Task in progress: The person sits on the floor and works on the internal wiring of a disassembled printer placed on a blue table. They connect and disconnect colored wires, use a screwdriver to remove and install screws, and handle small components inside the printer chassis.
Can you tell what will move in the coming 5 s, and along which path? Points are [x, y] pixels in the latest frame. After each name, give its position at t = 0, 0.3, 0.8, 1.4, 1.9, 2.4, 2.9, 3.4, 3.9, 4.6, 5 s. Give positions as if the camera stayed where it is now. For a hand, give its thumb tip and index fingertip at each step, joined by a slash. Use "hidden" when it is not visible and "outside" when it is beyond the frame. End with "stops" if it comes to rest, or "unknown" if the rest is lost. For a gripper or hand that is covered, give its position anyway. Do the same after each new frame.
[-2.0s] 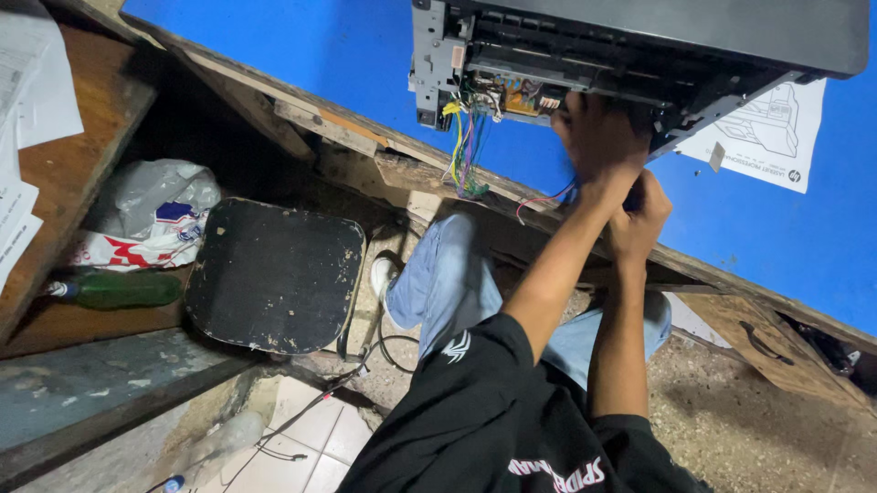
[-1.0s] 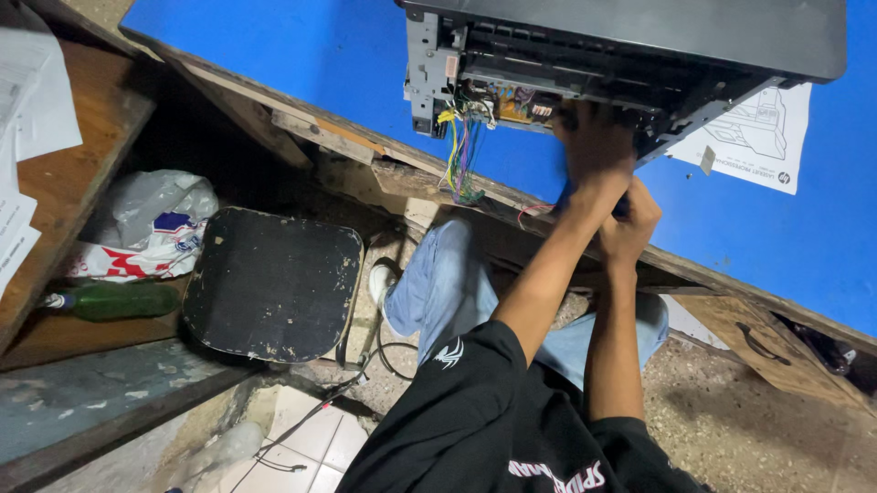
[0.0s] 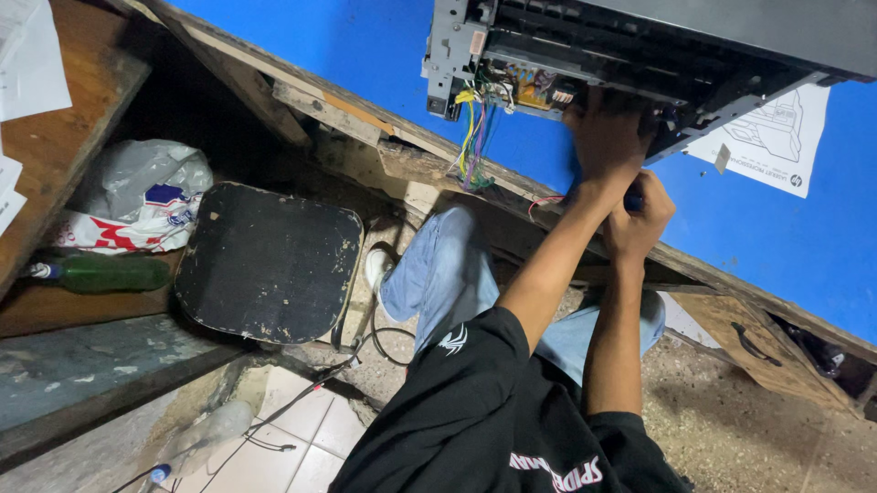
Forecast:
left hand: [655, 124]/[647, 97] [651, 116]/[633, 86] [647, 129]/[640, 89] [648, 109]/[648, 97] [643, 130]/[662, 105] [647, 130]/[657, 104] [648, 117]/[654, 103] [645, 112]/[655, 96] [639, 120]/[643, 113] [642, 132]/[651, 93] [648, 132]/[651, 108]
right hand: [610, 177]/[624, 175] [604, 177]/[623, 181] [601, 181]/[623, 179] [602, 182]/[623, 183] [615, 183]/[620, 176] [617, 183]/[620, 175] [616, 182]/[621, 177] [611, 179]/[620, 175] [720, 127]/[719, 125] [725, 98]/[723, 103] [712, 105]/[724, 90]

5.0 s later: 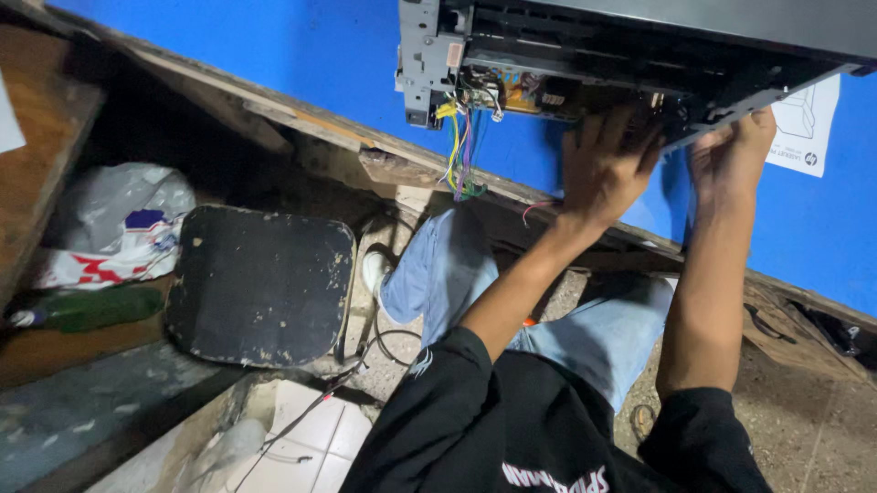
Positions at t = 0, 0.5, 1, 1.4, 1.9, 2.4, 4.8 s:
thin blue wires: hidden [686, 105] [684, 112] [673, 122] [658, 139] [700, 132] [689, 130]
left hand: [659, 144]/[662, 118] [683, 125]/[679, 100] [674, 129]/[664, 98] [650, 142]/[641, 114] [646, 157]/[647, 142] [685, 133]/[681, 97] [641, 115]/[645, 93]
right hand: [725, 103]/[737, 87] [750, 115]/[762, 93] [686, 142]/[738, 129] [679, 132]/[707, 143] [652, 140]/[668, 129] [684, 140]/[690, 140] [673, 136]/[676, 136]

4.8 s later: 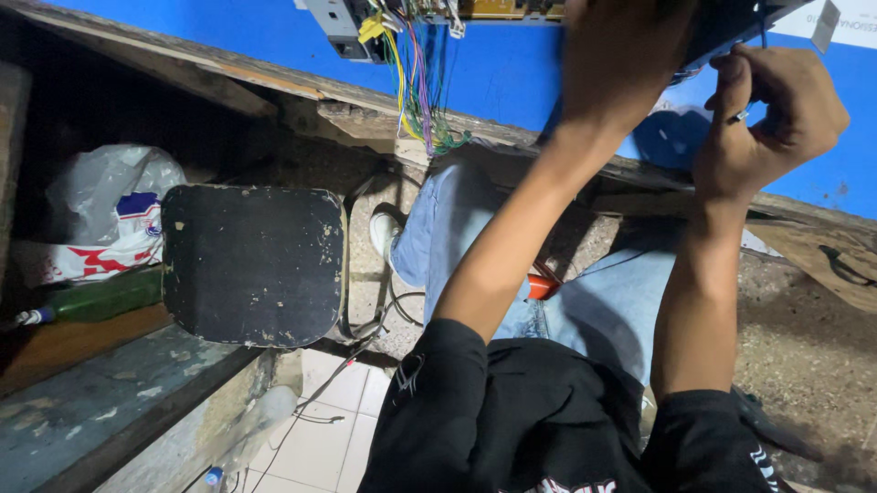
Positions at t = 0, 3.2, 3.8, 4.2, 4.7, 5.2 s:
thin blue wires: [762, 34] [678, 58] [664, 86] [668, 78] hidden hidden
left hand: [686, 21]/outside outside outside outside [655, 6]/outside [651, 5]/outside
right hand: [735, 48]/[740, 46] [684, 76]/[690, 94] [661, 110]/[674, 110] [685, 96]/[701, 96] outside outside

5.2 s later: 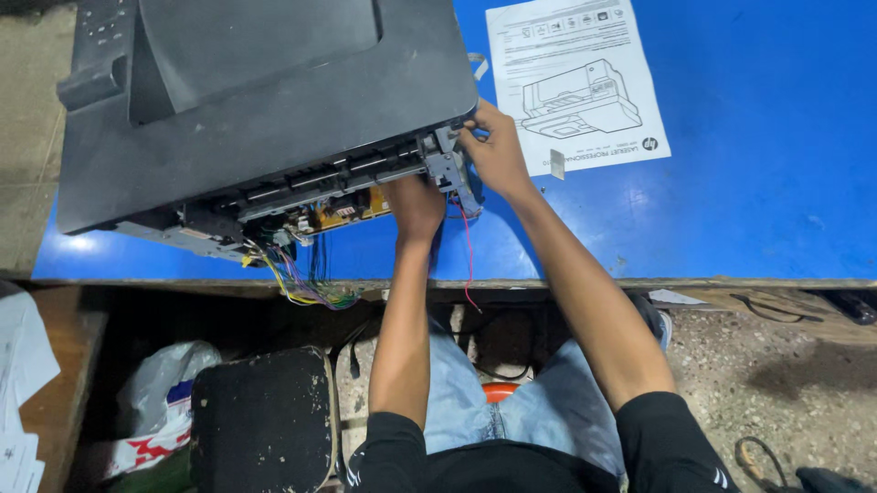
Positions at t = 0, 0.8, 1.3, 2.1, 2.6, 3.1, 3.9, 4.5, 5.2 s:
thin red wire: [469, 253] [469, 253] [469, 253] [469, 253] [469, 253] [469, 253] [469, 253] [469, 253] [472, 211]
thin blue wires: hidden hidden hidden hidden [437, 214] [437, 214] [416, 216] [435, 226] hidden
left hand: [430, 167]/[418, 143] [426, 164]/[405, 148] [418, 170]/[418, 145] [409, 170]/[402, 144] [421, 163]/[403, 148] [414, 176]/[411, 159] [393, 241]/[388, 225] [423, 256]/[415, 242] [459, 213]/[408, 181]
right hand: [460, 130]/[452, 117] [458, 138]/[451, 125] [451, 140]/[451, 135] [442, 132]/[447, 128] [439, 122]/[436, 120] [478, 85]/[474, 91] [495, 101]/[507, 95] [509, 110]/[516, 83] [513, 110]/[516, 91]

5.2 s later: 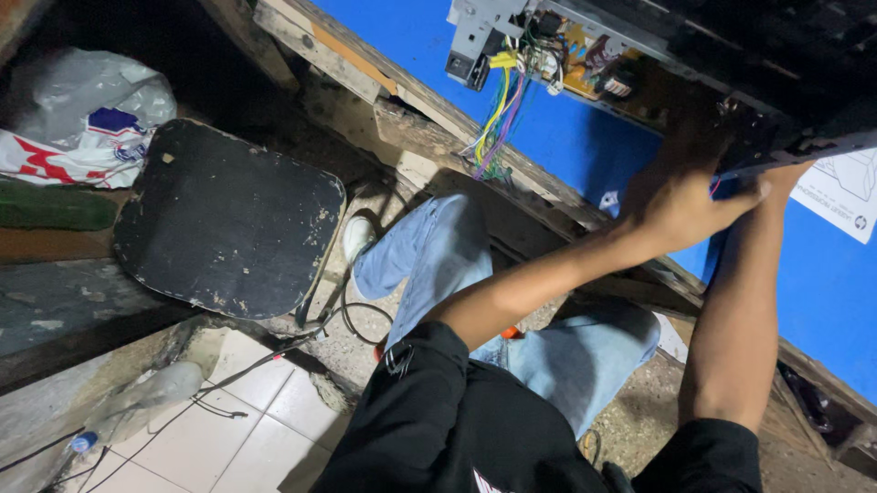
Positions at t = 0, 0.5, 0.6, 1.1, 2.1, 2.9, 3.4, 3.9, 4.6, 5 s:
thin red wire: [715, 185] [682, 223] [637, 205] [636, 211] [587, 231] [590, 225] [586, 221] [586, 212] [585, 203] [706, 190]
thin blue wires: hidden hidden hidden hidden [661, 199] [670, 171] [682, 171] [677, 169] [643, 203] [710, 199]
left hand: [759, 184]/[739, 111] [749, 141]/[754, 114] [732, 129]/[734, 109] [690, 137]/[706, 112] [700, 140]/[707, 118] [671, 141]/[692, 120] [678, 154]/[704, 117] [672, 184]/[704, 158] [628, 177]/[653, 160] [616, 167]/[630, 146]
right hand: [777, 107]/[793, 90] [764, 111]/[775, 94] [764, 113]/[770, 102] [855, 113]/[869, 106] [711, 177]/[728, 167] [677, 183]/[704, 171] [688, 176]/[677, 196] [682, 164]/[665, 176] [677, 185]/[683, 183] [710, 211]/[733, 187]

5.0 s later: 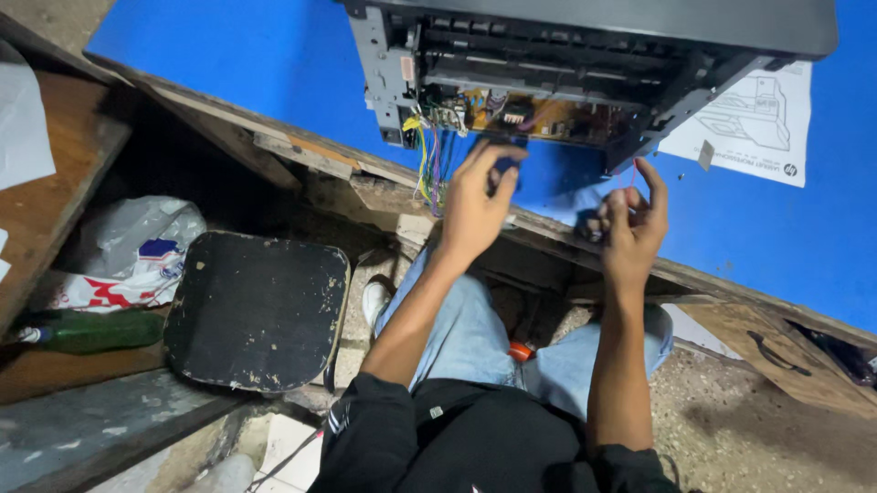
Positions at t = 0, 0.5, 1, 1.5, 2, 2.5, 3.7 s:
thin red wire: [634, 175] [584, 184] [613, 182] [609, 167] hidden hidden hidden
thin blue wires: [617, 181] [587, 170] [615, 171] [590, 174] [623, 154] [625, 142] [599, 179]
left hand: [517, 171]/[520, 152] [584, 158]/[593, 126] [601, 193]/[612, 182] [572, 172]/[583, 163] [624, 175]/[624, 161] [621, 192]/[610, 168] [578, 163]/[601, 141]
right hand: [612, 190]/[626, 166] [589, 208]/[590, 192] [611, 203]/[612, 198] [576, 196]/[571, 177] [579, 206]/[585, 205] [575, 181]/[582, 176] [603, 187]/[598, 178]

